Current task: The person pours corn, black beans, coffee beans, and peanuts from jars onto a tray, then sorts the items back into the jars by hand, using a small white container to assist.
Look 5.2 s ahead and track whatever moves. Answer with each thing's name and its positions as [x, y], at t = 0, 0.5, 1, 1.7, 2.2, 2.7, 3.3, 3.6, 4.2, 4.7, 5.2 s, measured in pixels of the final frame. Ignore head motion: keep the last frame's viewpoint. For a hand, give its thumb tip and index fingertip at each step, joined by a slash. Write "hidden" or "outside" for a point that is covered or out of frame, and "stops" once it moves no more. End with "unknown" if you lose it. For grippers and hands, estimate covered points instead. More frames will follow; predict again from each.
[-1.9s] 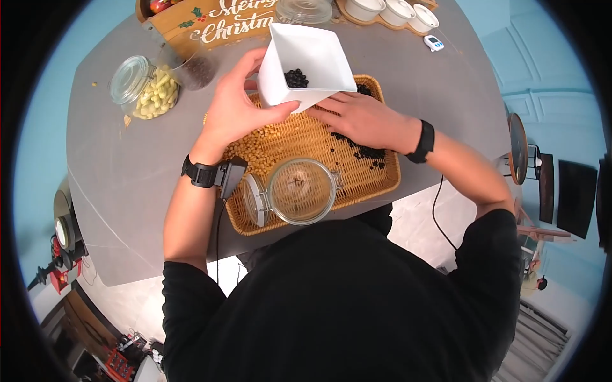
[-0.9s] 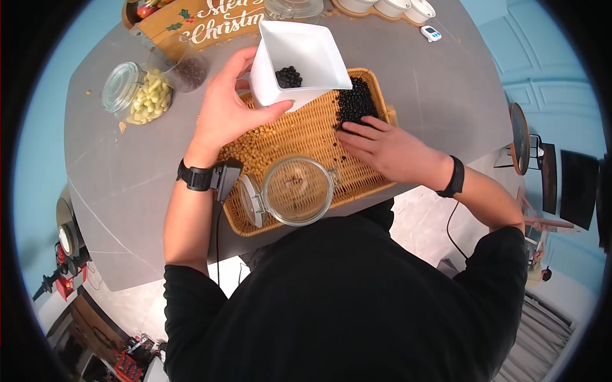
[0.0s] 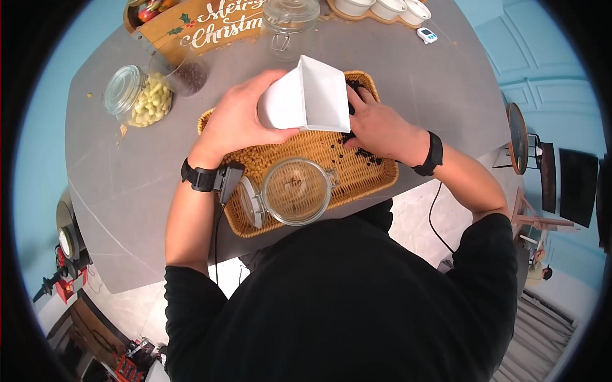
white square container: [306, 97] [306, 100] [306, 100] [307, 100] [293, 67] [295, 70] [295, 71] [295, 73] [296, 73] [297, 78] [296, 93]
pile of black beans: [358, 143] [361, 144] [360, 141] [348, 131] [348, 131] [352, 136] [349, 115] [341, 124] [343, 133] [349, 137] [349, 133]
left hand: [292, 128]/[290, 74] [292, 129]/[290, 77] [293, 130]/[291, 78] [293, 132]/[292, 79] [289, 107]/[269, 55] [290, 108]/[270, 54] [290, 109]/[271, 56] [290, 109]/[271, 56] [291, 110]/[272, 58] [292, 113]/[277, 63] [296, 123]/[287, 72]
right hand: [348, 136]/[331, 104] [346, 116]/[339, 100] [346, 112]/[337, 97] [332, 91]/[326, 95] [369, 41]/[357, 41] [351, 136]/[334, 114] [361, 139]/[364, 140] [342, 115]/[349, 95] [347, 117]/[341, 104] [342, 112]/[341, 106] [305, 77]/[311, 77]

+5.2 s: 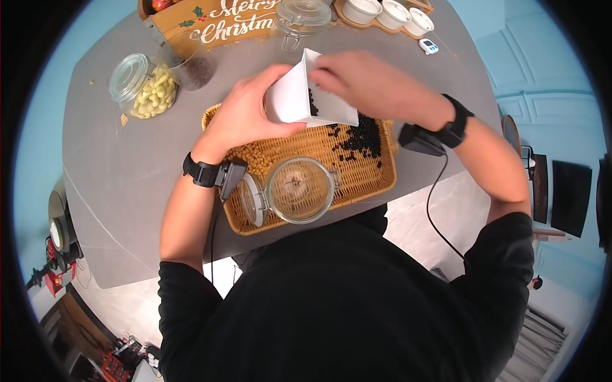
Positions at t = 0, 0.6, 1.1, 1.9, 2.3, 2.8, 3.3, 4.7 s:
white square container: [304, 95] [294, 88] [308, 81] [306, 78] [307, 76] [304, 69] stops
pile of black beans: [361, 139] [361, 139] [361, 139] [357, 116] [360, 101] [359, 95] hidden [354, 111]
left hand: [302, 123]/[296, 73] [300, 121]/[294, 69] [299, 117]/[291, 65] [298, 113]/[287, 62] [297, 111]/[285, 59] [295, 105]/[279, 53] stops
right hand: [315, 79]/[319, 79] [292, 95]/[292, 88] [363, 100]/[357, 86] [359, 175]/[336, 151] [346, 149]/[331, 124] [334, 137]/[313, 108] [348, 130]/[331, 105] [357, 146]/[356, 146]

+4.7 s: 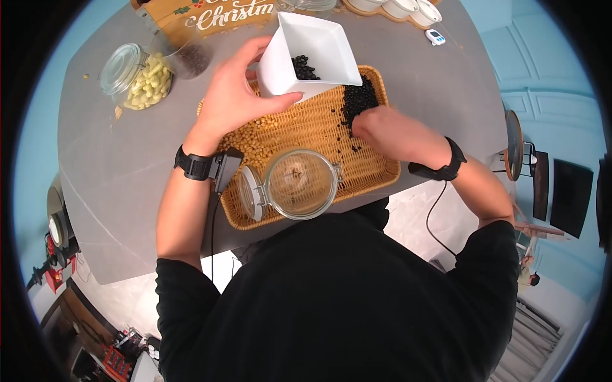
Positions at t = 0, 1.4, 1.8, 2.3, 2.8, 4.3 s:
white square container: [307, 58] [309, 61] [309, 64] [316, 69] [310, 72] [262, 193]
pile of black beans: [359, 100] [361, 131] [366, 128] [366, 121] stops
left hand: [298, 95]/[281, 41] [301, 99]/[285, 43] [303, 101]/[286, 46] [304, 106]/[291, 49] [311, 110]/[304, 51] [232, 229]/[235, 161]
right hand: [361, 137]/[359, 137] [342, 99]/[349, 94] [338, 93]/[343, 86] [346, 92]/[343, 83] [314, 71]/[322, 73] [343, 142]/[307, 115]

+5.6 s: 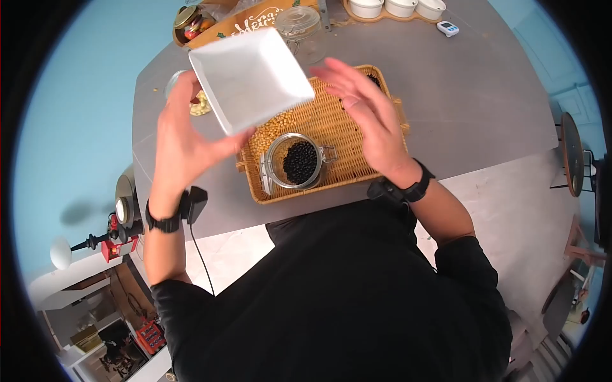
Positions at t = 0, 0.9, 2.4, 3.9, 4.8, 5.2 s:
white square container: [251, 80] [432, 98] [423, 101] [430, 105] stops
pile of black beans: [374, 82] [374, 82] [374, 82] [376, 94] stops
left hand: [245, 135]/[224, 73] [330, 115]/[327, 95] [391, 93]/[399, 83] [362, 136]/[388, 148] [354, 115]/[381, 118] [349, 115]/[377, 109]
right hand: [338, 101]/[330, 59] [431, 125]/[448, 80] [416, 124]/[442, 95] [420, 123]/[448, 102] stops

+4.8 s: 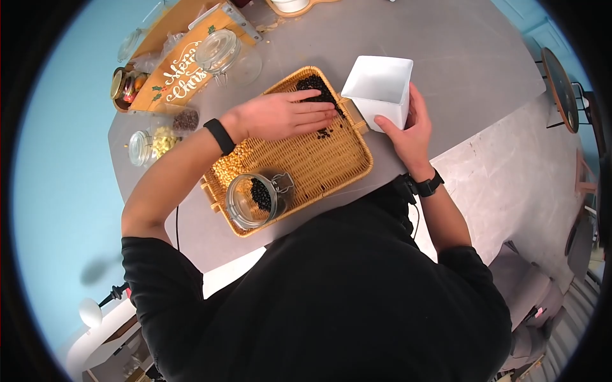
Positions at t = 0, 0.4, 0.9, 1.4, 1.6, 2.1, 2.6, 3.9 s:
pile of black beans: [317, 92] [321, 95] [324, 105] [316, 108] [317, 112] [317, 112] [320, 105] [314, 94]
left hand: [304, 127]/[333, 121] [300, 128]/[326, 113] [321, 115]/[325, 90] [315, 90]/[321, 81] [336, 81]/[343, 72] [322, 98]/[322, 85] [304, 119]/[299, 109] [313, 142]/[339, 138]

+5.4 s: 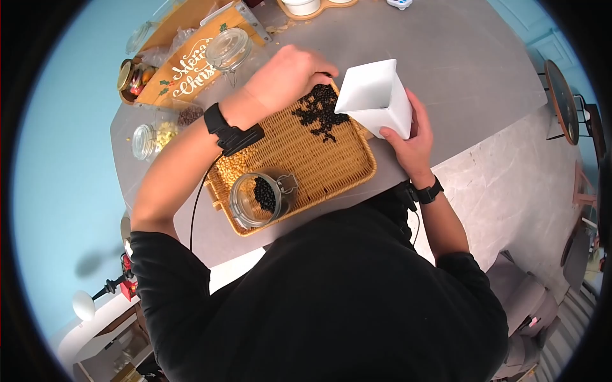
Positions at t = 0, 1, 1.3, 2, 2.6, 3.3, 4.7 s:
pile of black beans: [320, 110] [322, 107] [324, 106] [320, 99] [319, 93] [322, 100] [320, 98]
left hand: [329, 83]/[335, 73] [300, 137]/[297, 120] [318, 140]/[323, 120] [316, 148]/[343, 146] [314, 132]/[344, 128] [314, 131]/[299, 117] [300, 131]/[299, 115]

